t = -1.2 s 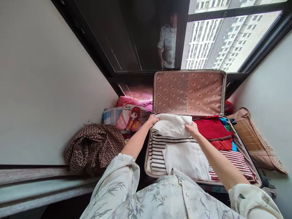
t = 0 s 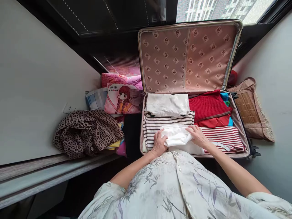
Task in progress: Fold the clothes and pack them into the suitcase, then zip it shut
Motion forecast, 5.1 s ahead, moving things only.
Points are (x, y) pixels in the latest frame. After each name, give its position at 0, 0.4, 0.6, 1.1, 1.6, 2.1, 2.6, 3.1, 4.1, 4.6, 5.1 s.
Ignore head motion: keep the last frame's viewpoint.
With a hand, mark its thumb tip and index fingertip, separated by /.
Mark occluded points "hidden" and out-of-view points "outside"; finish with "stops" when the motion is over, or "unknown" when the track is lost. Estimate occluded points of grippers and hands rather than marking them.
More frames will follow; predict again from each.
white folded garment: (180, 138) (181, 139) (181, 138) (167, 106) (166, 107) (166, 109) (173, 112) (169, 111) (136, 113) (127, 138) (132, 135)
left hand: (167, 142)/(168, 138) (168, 138)/(167, 134) (168, 138)/(168, 132) (151, 104)/(147, 99) (159, 105)/(156, 102) (161, 106)/(159, 104) (164, 120)/(166, 119) (162, 112)/(158, 107) (128, 122)/(122, 119) (127, 143)/(122, 142) (127, 152)/(126, 153)
right hand: (191, 136)/(185, 130) (187, 134)/(189, 133) (191, 134)/(190, 134) (180, 99)/(186, 89) unknown

